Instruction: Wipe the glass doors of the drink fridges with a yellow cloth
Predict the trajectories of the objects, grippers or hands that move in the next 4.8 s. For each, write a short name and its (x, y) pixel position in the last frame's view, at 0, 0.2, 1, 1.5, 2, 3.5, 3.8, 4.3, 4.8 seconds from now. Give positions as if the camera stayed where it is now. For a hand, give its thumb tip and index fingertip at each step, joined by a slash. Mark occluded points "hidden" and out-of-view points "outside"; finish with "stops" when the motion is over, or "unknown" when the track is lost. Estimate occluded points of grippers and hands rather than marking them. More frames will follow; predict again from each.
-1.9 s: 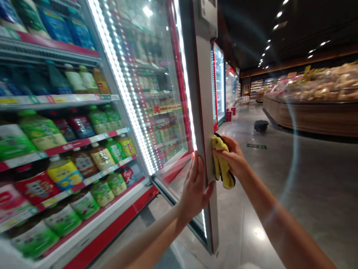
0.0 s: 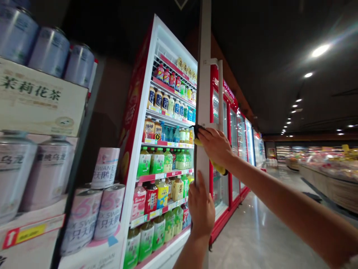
yellow cloth with black trim: (213, 152) (217, 167) (209, 112) (226, 128) (232, 139) (192, 189) (178, 199) (172, 207) (162, 189)
red-framed glass fridge door: (205, 134) (203, 132) (202, 130) (203, 130) (206, 130) (194, 160) (187, 155) (181, 152) (180, 157)
left hand: (202, 193)/(198, 172) (201, 192)/(197, 172) (210, 161)/(208, 138) (208, 160)/(210, 138) (213, 161)/(217, 140) (187, 212)/(178, 190) (164, 214)/(171, 197) (143, 205)/(149, 189) (144, 207)/(144, 190)
right hand: (203, 145)/(196, 139) (200, 153)/(191, 151) (202, 98)/(197, 97) (220, 111)/(213, 104) (225, 123)/(218, 119) (184, 185)/(175, 179) (173, 188)/(165, 182) (169, 196)/(163, 191) (159, 183)/(155, 181)

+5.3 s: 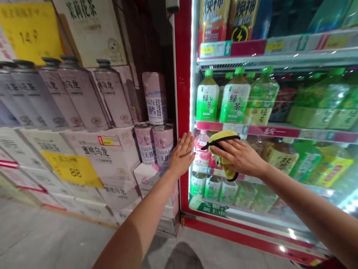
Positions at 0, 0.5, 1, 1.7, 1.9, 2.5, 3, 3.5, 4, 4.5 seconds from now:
yellow cloth with black trim: (224, 151) (210, 183) (212, 190) (218, 189) (214, 192) (201, 210) (203, 208) (221, 195) (226, 201) (211, 201)
left hand: (193, 152)/(194, 135) (191, 183)/(196, 171) (192, 186)/(197, 178) (191, 187)/(199, 180) (190, 187)/(198, 180) (193, 193)/(199, 182) (192, 195)/(199, 185) (190, 201)/(196, 190) (189, 215)/(200, 205) (186, 222)/(193, 207)
right hand: (224, 159)/(210, 149) (207, 185)/(200, 181) (206, 198)/(201, 191) (218, 186)/(215, 183) (211, 194)/(207, 189) (194, 219)/(188, 217) (197, 219)/(191, 217) (216, 203)/(208, 200) (222, 206)/(213, 205) (208, 208)/(200, 206)

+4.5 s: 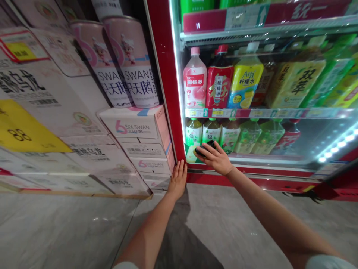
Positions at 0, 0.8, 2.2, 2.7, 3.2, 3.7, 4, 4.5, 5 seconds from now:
yellow cloth with black trim: (206, 149) (184, 159) (234, 161) (253, 160) (275, 161) (293, 164) (287, 160) (308, 162) (314, 162)
left hand: (181, 178)/(187, 163) (184, 190)/(182, 175) (210, 171)/(223, 164) (221, 170)/(236, 165) (226, 173)/(243, 168) (240, 171)/(256, 166) (247, 172)/(262, 168) (257, 173)/(275, 168) (265, 170)/(282, 167)
right hand: (204, 157)/(194, 155) (181, 170)/(173, 167) (234, 171)/(227, 169) (252, 168)/(243, 166) (274, 165)/(267, 157) (287, 168)/(302, 157) (279, 168)/(292, 154) (293, 167)/(318, 158) (305, 166)/(328, 157)

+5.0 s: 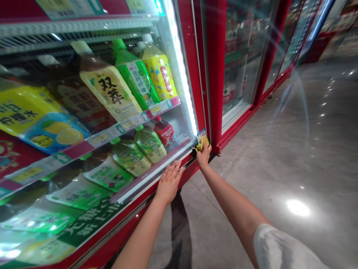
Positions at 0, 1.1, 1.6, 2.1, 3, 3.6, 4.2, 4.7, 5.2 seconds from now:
yellow cloth with black trim: (201, 144) (199, 132) (185, 146) (179, 153) (166, 165) (165, 169) (153, 170) (135, 172) (112, 191)
left hand: (175, 181)/(184, 167) (173, 177)/(182, 164) (170, 177)/(178, 163) (166, 182)/(173, 165) (145, 198)/(148, 178) (132, 217)/(137, 195) (116, 234)/(120, 211) (114, 235)/(117, 214) (97, 249)/(96, 231)
right hand: (199, 150)/(204, 136) (197, 141)/(201, 125) (189, 152)/(181, 144) (181, 160)/(172, 156) (171, 172)/(157, 172) (166, 174)/(154, 174) (153, 179)/(140, 177) (140, 182)/(124, 182) (120, 201)/(99, 205)

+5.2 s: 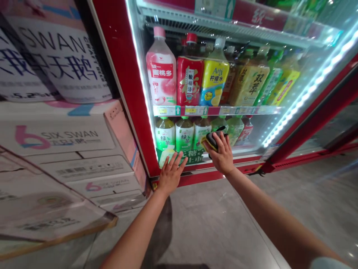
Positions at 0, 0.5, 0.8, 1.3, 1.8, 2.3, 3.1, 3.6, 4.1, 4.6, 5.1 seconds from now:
yellow cloth with black trim: (211, 140) (191, 143) (186, 155) (169, 152) (166, 158) (154, 157) (154, 155) (155, 154) (172, 142) (206, 129) (221, 135)
left hand: (177, 170)/(188, 158) (164, 173)/(168, 158) (160, 174)/(163, 158) (157, 180)/(158, 162) (158, 186)/(154, 167) (154, 194)/(152, 175) (150, 196)/(146, 173) (151, 190)/(147, 168) (155, 171)/(152, 151) (172, 163)/(177, 143) (177, 161)/(182, 142)
right hand: (209, 150)/(202, 144) (190, 153)/(179, 147) (188, 161)/(175, 162) (170, 161)/(157, 161) (166, 170)/(155, 169) (153, 167)/(144, 167) (150, 165)/(146, 164) (154, 164)/(151, 164) (173, 155)/(165, 153) (202, 142)/(193, 137) (214, 143)/(208, 139)

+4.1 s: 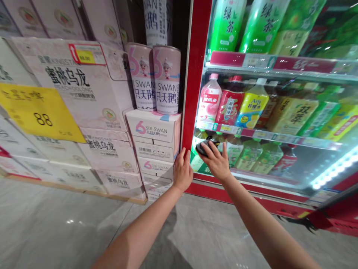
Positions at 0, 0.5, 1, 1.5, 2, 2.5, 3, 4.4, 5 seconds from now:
yellow cloth with black trim: (206, 147) (237, 144) (253, 153) (255, 162) (260, 162) (273, 163) (282, 160) (333, 167) (338, 171)
left hand: (188, 166)/(190, 150) (202, 165)/(209, 149) (206, 164)/(214, 150) (219, 168)/(234, 157) (227, 170)/(240, 158) (238, 173)/(254, 163) (252, 175)/(270, 167) (278, 173)/(305, 168) (287, 169)/(314, 164)
right hand: (204, 158)/(199, 155) (231, 154)/(224, 147) (244, 159)/(238, 153) (247, 166)/(242, 161) (253, 165)/(248, 160) (268, 167)/(262, 160) (275, 165)/(271, 157) (323, 169)/(338, 161) (341, 168)/outside

